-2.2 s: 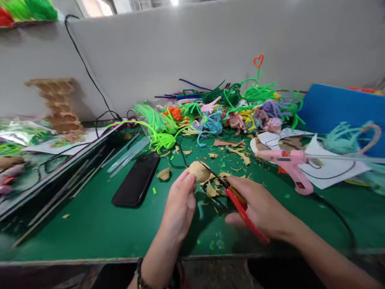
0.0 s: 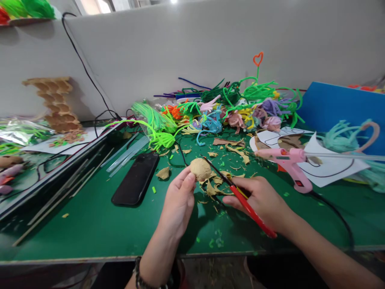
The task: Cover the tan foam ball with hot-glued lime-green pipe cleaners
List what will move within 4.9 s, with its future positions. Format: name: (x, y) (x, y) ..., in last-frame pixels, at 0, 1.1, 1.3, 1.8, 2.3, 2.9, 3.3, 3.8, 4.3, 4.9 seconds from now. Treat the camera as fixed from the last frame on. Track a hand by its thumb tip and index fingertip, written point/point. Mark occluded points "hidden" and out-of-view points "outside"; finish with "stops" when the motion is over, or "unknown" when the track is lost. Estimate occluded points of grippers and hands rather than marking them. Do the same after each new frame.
tan foam ball: (200, 169) (194, 168) (198, 168) (199, 167) (198, 166) (193, 175) (192, 177) (189, 174) (188, 175) (186, 177)
red and yellow scissors: (239, 197) (236, 190) (236, 195) (236, 198) (248, 179) (234, 175) (227, 183) (223, 184) (221, 185) (219, 188)
left hand: (196, 171)/(198, 165) (185, 162)/(194, 164) (194, 168)/(194, 163) (198, 170)/(191, 163) (194, 169)/(190, 162) (196, 181)/(192, 175) (183, 168)/(195, 170) (197, 179)/(197, 189) (190, 172)/(189, 167) (197, 174)/(199, 175)
right hand: (217, 196)/(242, 200) (216, 195)/(236, 196) (214, 203)/(233, 195) (214, 210)/(231, 196) (230, 178)/(244, 192) (219, 190)/(237, 173) (213, 201)/(231, 179) (220, 190)/(231, 177) (220, 192)/(228, 176) (220, 193)/(225, 179)

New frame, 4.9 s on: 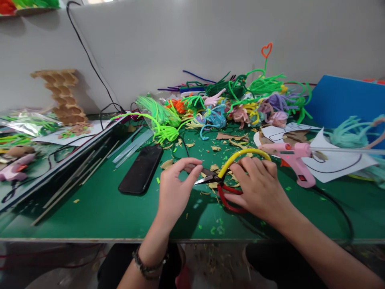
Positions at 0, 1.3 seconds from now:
left hand: (200, 166)/(202, 166) (204, 175)/(201, 182)
right hand: (223, 185)/(228, 171) (224, 193)/(228, 176)

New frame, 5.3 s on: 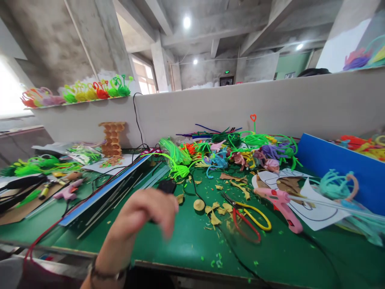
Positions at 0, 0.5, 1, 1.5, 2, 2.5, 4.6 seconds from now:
clear bag of lime-green pipe cleaners: (173, 151) (173, 151) (173, 151) (173, 151) (173, 151) (173, 151) (198, 190)
pair of lime-green pipe cleaners: (162, 155) (164, 158) (162, 140) (246, 215) (257, 181) (228, 189) hidden
left hand: (176, 189)/(183, 189) (174, 163)/(171, 161) (176, 147)/(174, 147) (235, 243)/(230, 252) (199, 192)/(200, 198) (200, 182)/(199, 177) (134, 53)/(192, 77)

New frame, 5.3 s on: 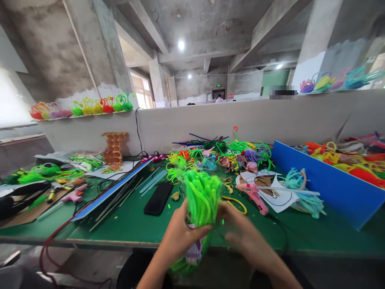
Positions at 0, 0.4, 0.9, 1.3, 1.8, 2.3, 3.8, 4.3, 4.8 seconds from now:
clear bag of lime-green pipe cleaners: (199, 215) (197, 229) (195, 229) (193, 237) (196, 238) (201, 234) (192, 230) (196, 236) (199, 242)
small bunch of lime-green pipe cleaners: hidden hidden hidden hidden hidden (229, 197) hidden (256, 168) (256, 168)
left hand: (213, 225)/(203, 202) (199, 242)/(208, 229) (203, 229)/(200, 234) (208, 237)/(203, 234) (209, 241)/(204, 240) (207, 244)/(204, 240) (193, 238)/(191, 234) (196, 256)/(193, 244) (196, 266)/(196, 253)
right hand: (216, 233)/(208, 205) (233, 193)/(228, 210) (226, 211)/(211, 210) (224, 229)/(224, 224) (227, 217)/(234, 225) (233, 197)/(240, 203) unknown

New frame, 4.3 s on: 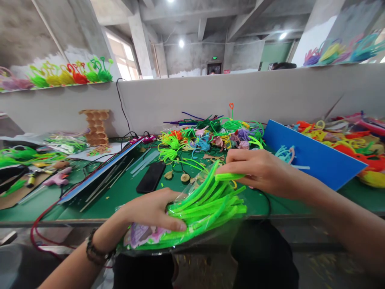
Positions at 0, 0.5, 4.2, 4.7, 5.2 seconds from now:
clear bag of lime-green pipe cleaners: (189, 212) (192, 217) (163, 145) stops
single lime-green pipe cleaner: hidden hidden (249, 172) (250, 137) (227, 161)
left hand: (189, 231)/(186, 219) (189, 240)/(189, 226) unknown
right hand: (229, 175)/(216, 179) (230, 189)/(217, 189) (218, 183)/(216, 181) (235, 122)/(245, 132) (208, 171)/(204, 177)

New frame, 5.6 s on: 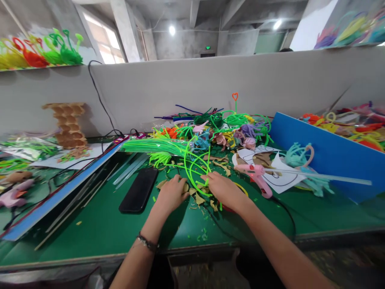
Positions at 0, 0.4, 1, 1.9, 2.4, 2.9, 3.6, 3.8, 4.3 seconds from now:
tan foam ball: (185, 187) (183, 187) (178, 192) stops
pink hot glue gun: (254, 173) (254, 173) (254, 173) (255, 174) (262, 163) (269, 174) (247, 180) (253, 176) (260, 168)
single lime-green pipe cleaner: (224, 186) (212, 193) (229, 165) (187, 184) (205, 207) (195, 198) (191, 194) (187, 195) (181, 227)
left hand: (185, 192)/(185, 184) (186, 189)/(184, 182) (188, 186)/(183, 168) (196, 217)/(203, 202) (208, 211)/(216, 209) (203, 188)/(207, 197) (204, 190)/(201, 197) (202, 191)/(198, 197) (206, 250)/(207, 260)
right hand: (212, 183)/(202, 184) (217, 185)/(207, 188) (236, 178)/(227, 164) (253, 187)/(265, 188) (265, 172)/(262, 170) (248, 184)/(262, 190) (231, 192)/(243, 198) (235, 189)/(248, 194) (242, 181)/(254, 186)

